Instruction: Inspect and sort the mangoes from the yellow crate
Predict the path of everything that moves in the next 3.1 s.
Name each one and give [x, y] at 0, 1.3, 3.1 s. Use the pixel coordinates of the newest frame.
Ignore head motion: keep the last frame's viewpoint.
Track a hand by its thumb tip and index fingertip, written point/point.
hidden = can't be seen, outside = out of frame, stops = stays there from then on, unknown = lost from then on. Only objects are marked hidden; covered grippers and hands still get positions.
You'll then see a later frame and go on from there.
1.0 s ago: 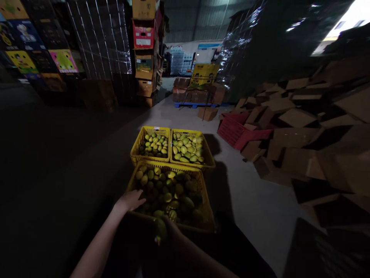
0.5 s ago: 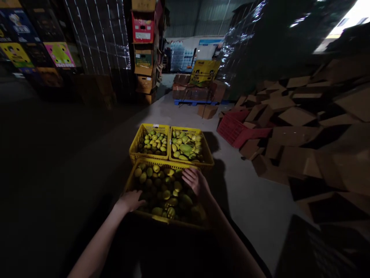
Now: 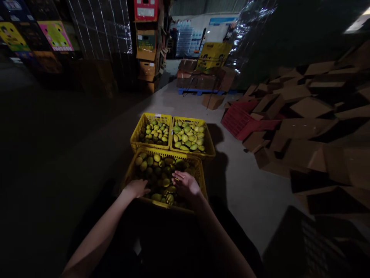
left hand: [149, 190]/[147, 185] [153, 182]/[153, 173] [148, 184]/[144, 183]
right hand: [178, 173]/[177, 171] [194, 171]/[195, 169] [197, 163]/[196, 165]

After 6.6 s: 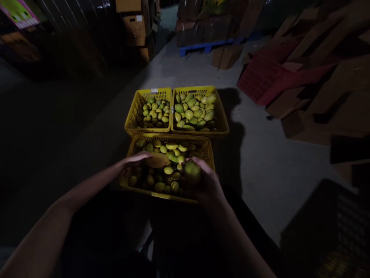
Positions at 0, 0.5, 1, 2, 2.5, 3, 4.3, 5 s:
small light green mango: [193, 171] [185, 173] [179, 176] [163, 156] [152, 156] [154, 162] [155, 157] [150, 164]
large yellow mango: [157, 160] [142, 156] [145, 172] [158, 172] [184, 158] [178, 165] [179, 162] [173, 181]
left hand: [148, 154]/[150, 156] [134, 144]/[152, 149] [142, 155]/[155, 163] [159, 156]/[160, 151] [147, 147]/[149, 146] [153, 150]/[157, 150] [153, 149]/[159, 148] [152, 149]/[157, 153]
right hand: [192, 158]/[190, 159] [184, 153]/[179, 160] [179, 155]/[173, 165] [148, 185]/[152, 161] [191, 153]/[188, 148] [185, 154]/[176, 154] [182, 153]/[177, 153] [175, 170]/[168, 165]

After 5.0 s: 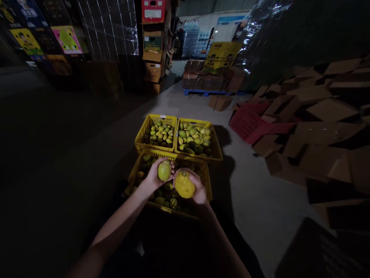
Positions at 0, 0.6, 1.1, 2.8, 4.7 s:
large yellow mango: [185, 184] [185, 173] [183, 173] [185, 176] hidden
left hand: [168, 159]/[171, 163] [161, 159]/[168, 162] [171, 160]/[170, 163] [161, 156]/[167, 155] [152, 163]/[153, 163]
right hand: [188, 175]/[181, 172] [189, 165]/[182, 165] [186, 167]/[185, 166] [194, 164]/[185, 165] unknown

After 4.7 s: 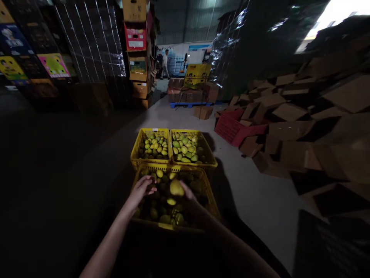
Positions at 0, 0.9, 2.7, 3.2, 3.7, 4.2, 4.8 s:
large green mango: hidden hidden [205, 185] [202, 193] [200, 201] [200, 197] [193, 190]
small yellow mango: hidden hidden hidden [174, 180] [165, 189] [160, 189] [165, 188]
left hand: [154, 179]/[154, 179] [164, 184]/[166, 185] [199, 198]/[197, 203] [172, 181]/[176, 180] [165, 176]/[171, 182] [160, 176]/[165, 179] [163, 177]/[168, 179]

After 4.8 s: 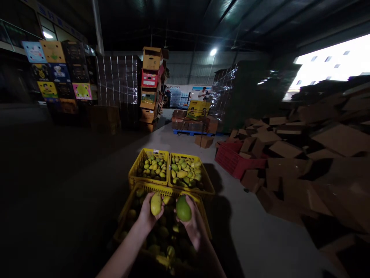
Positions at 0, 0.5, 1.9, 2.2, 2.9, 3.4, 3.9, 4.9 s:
large green mango: [183, 208] [178, 209] [174, 210] [173, 206] [187, 201] [188, 199] [179, 197] [177, 201]
small yellow mango: [156, 204] [158, 204] [143, 204] [148, 199] [164, 194] [160, 193] [161, 197] [156, 192]
left hand: [156, 193]/[160, 195] [158, 192]/[161, 194] [143, 197]/[147, 197] [147, 197]/[151, 198] [165, 192]/[161, 189] [164, 195]/[160, 184] [159, 189]/[161, 191] [159, 194]/[155, 186]
right hand: [186, 197]/[184, 196] [179, 197]/[180, 196] [176, 199]/[171, 200] [181, 201]/[179, 201] [181, 206]/[192, 194] [180, 203]/[195, 194] [180, 197]/[182, 192] [170, 203]/[181, 195]

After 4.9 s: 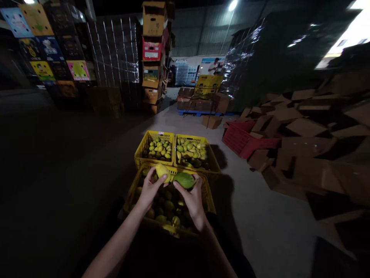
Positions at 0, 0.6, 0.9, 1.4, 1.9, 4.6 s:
large green mango: [184, 181] [193, 183] [195, 187] [194, 193] [189, 194] hidden
small yellow mango: [162, 173] [168, 176] [167, 176] [164, 178] [156, 184] hidden
left hand: [166, 175]/[162, 167] [165, 173]/[169, 172] [165, 169]/[171, 171] [163, 170]/[170, 174] [158, 172]/[163, 176] [151, 179]/[151, 180]
right hand: [177, 183]/[188, 175] [197, 186]/[200, 178] [203, 184]/[197, 182] [200, 184]/[197, 182] [190, 181]/[184, 184] unknown

